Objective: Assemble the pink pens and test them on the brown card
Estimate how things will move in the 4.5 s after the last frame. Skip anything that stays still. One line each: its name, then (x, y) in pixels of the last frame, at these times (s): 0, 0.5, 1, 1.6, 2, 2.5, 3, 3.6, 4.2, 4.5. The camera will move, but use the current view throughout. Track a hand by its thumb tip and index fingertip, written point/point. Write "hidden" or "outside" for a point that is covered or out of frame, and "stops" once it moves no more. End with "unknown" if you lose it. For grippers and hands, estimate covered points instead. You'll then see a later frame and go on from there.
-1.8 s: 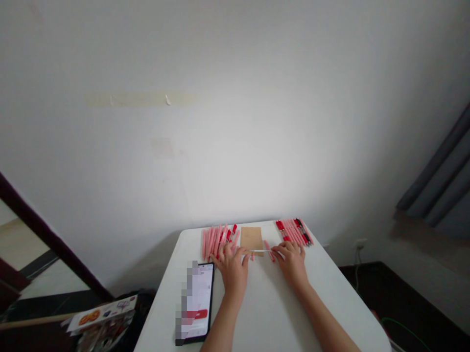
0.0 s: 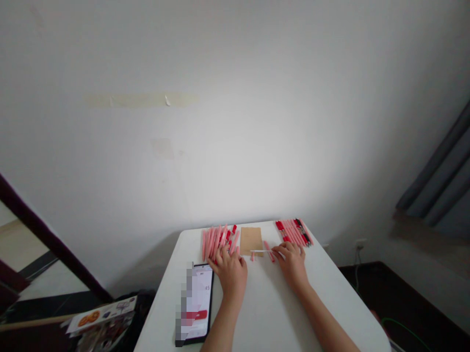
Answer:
white pen refill: (262, 251) (262, 251) (255, 254) (254, 256) (256, 248) (246, 249) stops
left hand: (238, 259)/(239, 256) (239, 258)/(239, 251) (245, 259)/(245, 253) (248, 260)/(249, 256) (244, 257)/(244, 255) (242, 260)/(240, 251) (243, 263)/(241, 253) (242, 258)/(240, 250) (227, 254)/(226, 245) (227, 254)/(227, 245)

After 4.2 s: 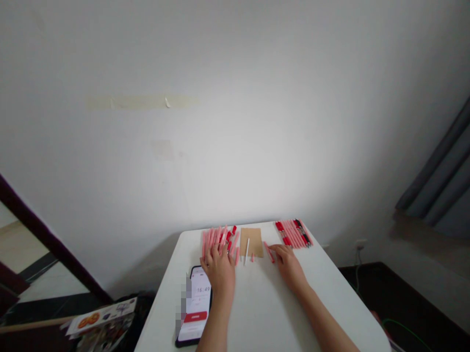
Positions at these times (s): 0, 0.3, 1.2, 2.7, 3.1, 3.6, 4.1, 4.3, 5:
left hand: (227, 255)/(226, 246) (227, 255)/(227, 246) (229, 253)/(227, 246) (252, 260)/(252, 258) (252, 258)/(252, 259) (254, 259)/(254, 259) (255, 260)/(256, 260) stops
right hand: (278, 254)/(267, 249) (277, 254)/(267, 249) (260, 260)/(253, 258) (272, 253)/(267, 252) (272, 252)/(268, 252) (271, 254)/(266, 253) (268, 255)/(264, 255) (268, 256)/(263, 255) (264, 258)/(263, 258)

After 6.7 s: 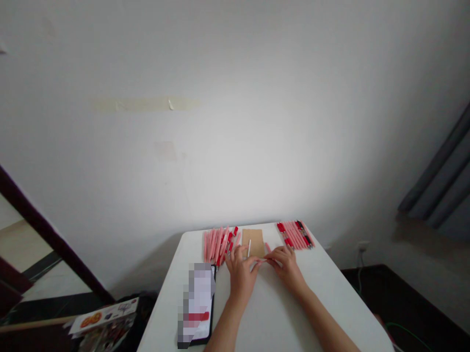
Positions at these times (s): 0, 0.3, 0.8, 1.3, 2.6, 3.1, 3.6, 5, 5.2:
pink pen barrel: (269, 250) (269, 250) (269, 250) (273, 258) (269, 258) (268, 260) (268, 261) (274, 258) (275, 255)
right hand: (267, 259)/(265, 259) (269, 257)/(266, 254) (277, 257)/(269, 253) (275, 258)/(269, 257) (270, 257)/(268, 257) (268, 259)/(266, 259) (267, 261)/(264, 260) (274, 253)/(273, 250) (276, 251)/(275, 248)

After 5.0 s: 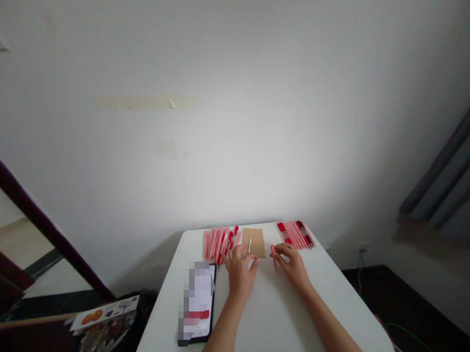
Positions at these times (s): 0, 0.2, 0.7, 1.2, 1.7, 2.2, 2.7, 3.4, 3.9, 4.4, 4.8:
white pen refill: (249, 248) (249, 248) (249, 248) (249, 248) (249, 248) (249, 248) (249, 248) (249, 251) (254, 252) (259, 254) (263, 258)
left hand: (256, 261)/(257, 259) (256, 261)/(257, 259) (256, 261)/(257, 259) (257, 260)/(257, 259) (256, 260)/(257, 259) (253, 260)/(254, 258) (249, 262)/(249, 257) (247, 262)/(246, 259) (245, 261)/(246, 258) (251, 258)/(252, 258) (253, 259)/(256, 259)
right hand: (274, 253)/(274, 250) (277, 251)/(275, 247) (276, 252)/(275, 251) (277, 250)/(277, 247) (279, 249)/(279, 246) (272, 256)/(269, 254) (269, 260)/(266, 258) (272, 259)/(269, 254) (273, 258)/(269, 254) (273, 255)/(269, 248) (269, 259)/(267, 255)

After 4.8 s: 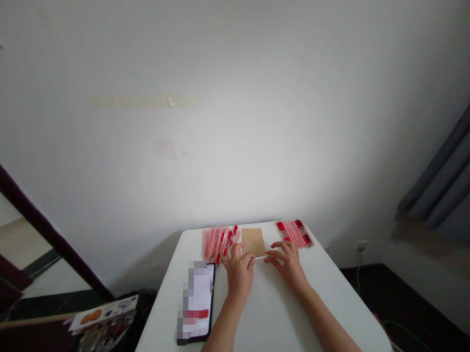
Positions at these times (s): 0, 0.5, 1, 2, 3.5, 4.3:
pink pen grip section: hidden hidden hidden (239, 252) (248, 258) (251, 257)
left hand: (252, 258)/(255, 258) (252, 258)/(252, 254) (245, 260)/(244, 254) (242, 259)/(243, 255) (248, 258)/(251, 257) (251, 256)/(252, 252)

